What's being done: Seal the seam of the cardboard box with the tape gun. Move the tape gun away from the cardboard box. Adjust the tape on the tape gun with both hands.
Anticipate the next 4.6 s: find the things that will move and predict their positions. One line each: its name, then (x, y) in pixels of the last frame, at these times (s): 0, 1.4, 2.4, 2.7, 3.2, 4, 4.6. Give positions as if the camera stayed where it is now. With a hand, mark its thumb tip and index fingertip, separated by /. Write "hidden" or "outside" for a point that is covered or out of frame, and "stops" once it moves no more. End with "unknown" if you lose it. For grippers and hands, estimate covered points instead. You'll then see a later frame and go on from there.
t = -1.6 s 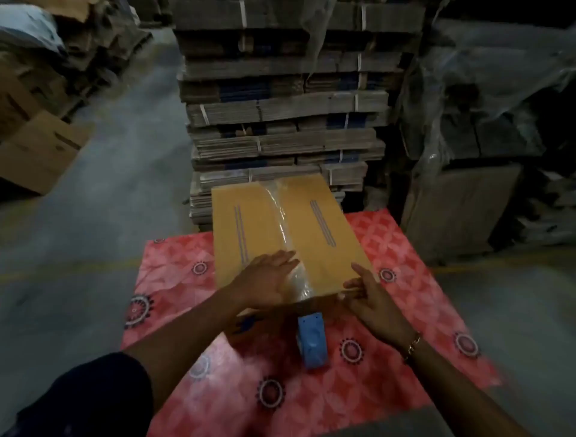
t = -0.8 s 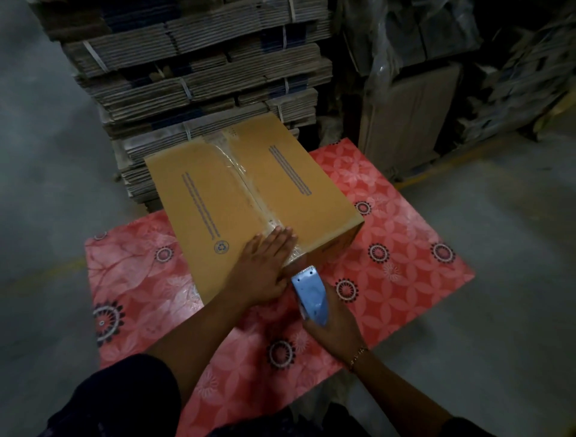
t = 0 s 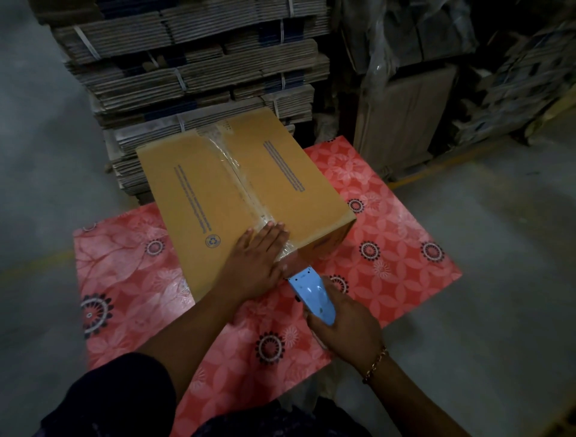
blue tape gun with clear tape roll: (314, 298) (366, 332) (388, 314) (383, 299) (381, 293) (346, 220) (359, 208)
left hand: (285, 263)/(284, 230) (296, 256)/(279, 235) (300, 257)/(274, 227) (290, 263)/(268, 227) (376, 313)/(350, 245) (337, 216)/(361, 216) (350, 221)/(376, 201)
right hand: (308, 313)/(323, 272) (359, 338)/(354, 313) (385, 323)/(371, 287) (382, 305)/(366, 280) (377, 301)/(361, 248) (440, 255)/(433, 230) (421, 259)/(414, 234)

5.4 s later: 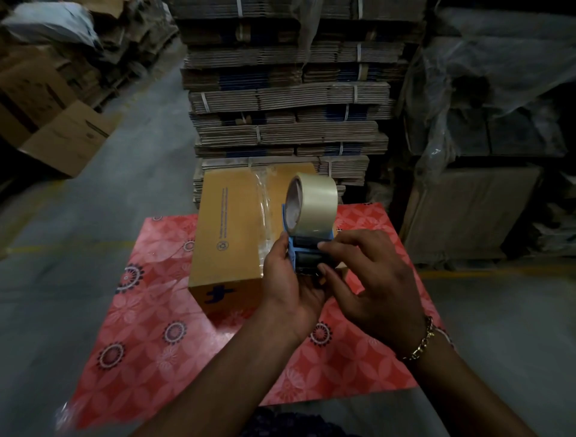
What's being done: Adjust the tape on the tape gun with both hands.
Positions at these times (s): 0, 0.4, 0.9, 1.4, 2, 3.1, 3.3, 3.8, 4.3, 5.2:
blue tape gun with clear tape roll: (311, 225) (305, 228) (317, 222) (326, 214) (322, 215) (306, 216) (306, 217) (307, 219) (313, 222) (316, 226)
left hand: (294, 232)/(326, 230) (280, 227)/(317, 230) (285, 217)/(331, 228) (315, 241)/(342, 222) (328, 256)/(346, 227) (310, 246)/(322, 227) (313, 248)/(325, 228) (313, 252)/(320, 239) (315, 259)/(327, 243) (291, 222)/(324, 230)
right hand: (328, 262)/(328, 244) (327, 267)/(321, 263) (335, 273)/(327, 269) (338, 261)/(335, 265) (331, 251)/(332, 257) (326, 269)/(327, 249) (322, 259)/(325, 252) (326, 258)/(326, 260) (329, 257)/(336, 249) (319, 263)/(313, 276)

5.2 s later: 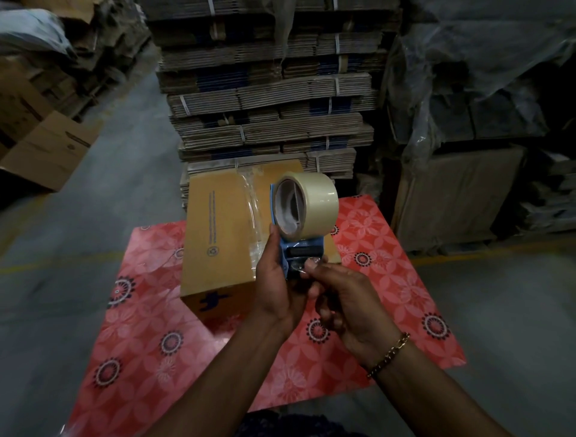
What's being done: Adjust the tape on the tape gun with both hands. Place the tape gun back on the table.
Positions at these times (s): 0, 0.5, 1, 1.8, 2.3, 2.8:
blue tape gun with clear tape roll: (303, 225) (304, 227) (341, 262) (354, 262) (377, 255) (368, 254)
left hand: (277, 224)/(312, 228) (279, 224)/(313, 234) (317, 247)/(334, 259) (342, 235)/(340, 245) (341, 240)/(335, 235) (337, 247)/(331, 240)
right hand: (308, 264)/(302, 277) (310, 281)/(301, 297) (384, 244)/(367, 241) (371, 261)/(363, 256) (383, 262)/(384, 260) (372, 260)/(374, 260)

